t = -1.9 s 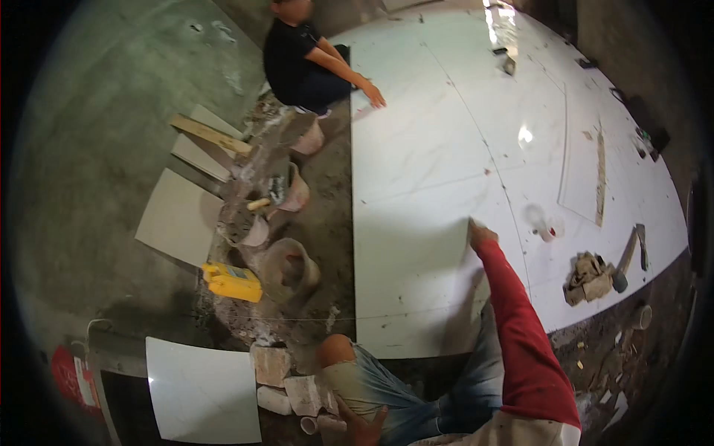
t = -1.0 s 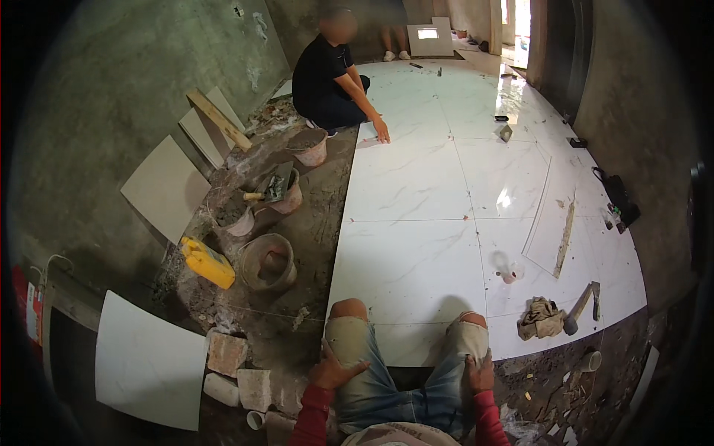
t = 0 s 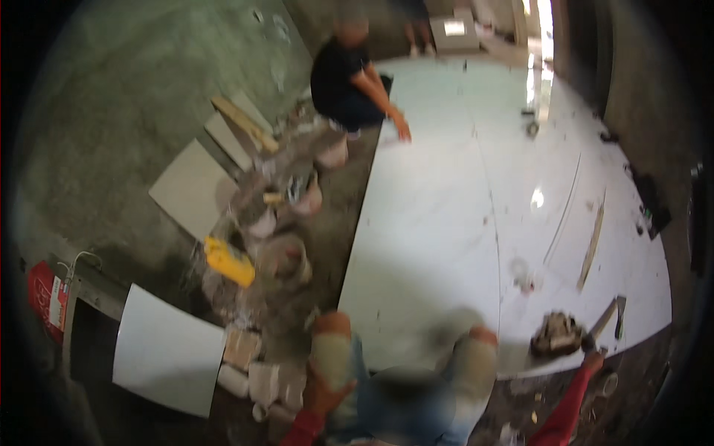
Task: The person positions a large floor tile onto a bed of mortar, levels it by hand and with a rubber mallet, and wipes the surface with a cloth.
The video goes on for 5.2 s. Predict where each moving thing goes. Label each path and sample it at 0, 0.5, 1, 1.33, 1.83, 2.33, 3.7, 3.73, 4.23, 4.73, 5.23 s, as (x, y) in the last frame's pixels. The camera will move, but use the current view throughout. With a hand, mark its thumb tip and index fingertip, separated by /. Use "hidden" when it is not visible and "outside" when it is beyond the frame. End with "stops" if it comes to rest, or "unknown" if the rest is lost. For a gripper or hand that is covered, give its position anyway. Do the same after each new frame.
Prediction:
rubber mallet with wooden handle: (592, 337) (592, 337) (596, 334) (614, 353) (540, 377) (509, 396) (466, 234) (464, 230) (475, 219) (480, 217) (455, 207)
left hand: (355, 380)/(308, 353) (332, 359)/(296, 338) (326, 373)/(311, 347) (386, 349)/(383, 331) (485, 345)/(497, 326) (479, 371)/(497, 356) (454, 249)/(450, 230) (456, 245)/(452, 227) (458, 240)/(458, 221) unknown
right hand: (595, 345)/(598, 346) (598, 343)/(602, 340) (579, 350)/(593, 336) (608, 358)/(619, 353) (544, 397)/(549, 397) (499, 411)/(509, 408) (486, 261)/(490, 238) (486, 257)/(492, 235) (490, 268)/(497, 271) (488, 266)/(493, 271) (480, 259)/(485, 263)

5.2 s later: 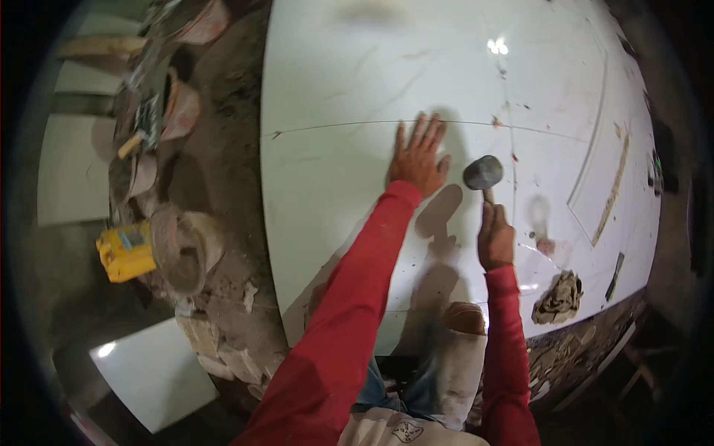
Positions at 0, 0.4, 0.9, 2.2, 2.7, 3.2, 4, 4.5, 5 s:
rubber mallet with wooden handle: (485, 182) (467, 183) (404, 184) (386, 182) (388, 185) (387, 191) (372, 198) (366, 204) (365, 217)
left hand: (448, 157)/(442, 123) (386, 158)/(371, 123) (377, 158)/(359, 123) (349, 158)/(324, 124) (350, 159)/(326, 126) (341, 162)/(318, 131) (320, 159)/(276, 131) (318, 157)/(277, 128) (311, 168)/(275, 139)
right hand: (485, 209)/(490, 213) (450, 210)/(455, 210) (412, 209)/(421, 212) (390, 217)/(398, 220) (394, 226)/(403, 225) (398, 229)/(410, 227) (374, 231)/(386, 226) (377, 239)/(390, 236) (382, 257)/(395, 253)

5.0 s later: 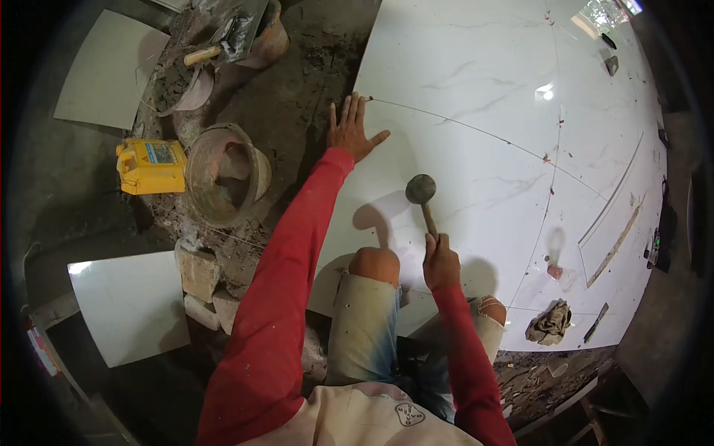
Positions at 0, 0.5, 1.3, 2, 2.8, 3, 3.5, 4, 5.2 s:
rubber mallet with wooden handle: (423, 198) (430, 232) (435, 193) (447, 244) (435, 306) (421, 359) (437, 366) (440, 366) (358, 325)
left hand: (387, 139)/(361, 101) (385, 148)/(358, 104) (386, 146)/(363, 89) (418, 217)/(408, 156) (425, 209)/(419, 169) (421, 255)/(421, 224) unknown
right hand: (428, 239)/(438, 240) (426, 263)/(432, 261) (428, 226)/(438, 225) (432, 276)/(438, 280) (469, 331)/(476, 321) (444, 370)/(441, 357) (451, 377)/(453, 380) (454, 377)/(446, 371) (383, 351)/(390, 343)

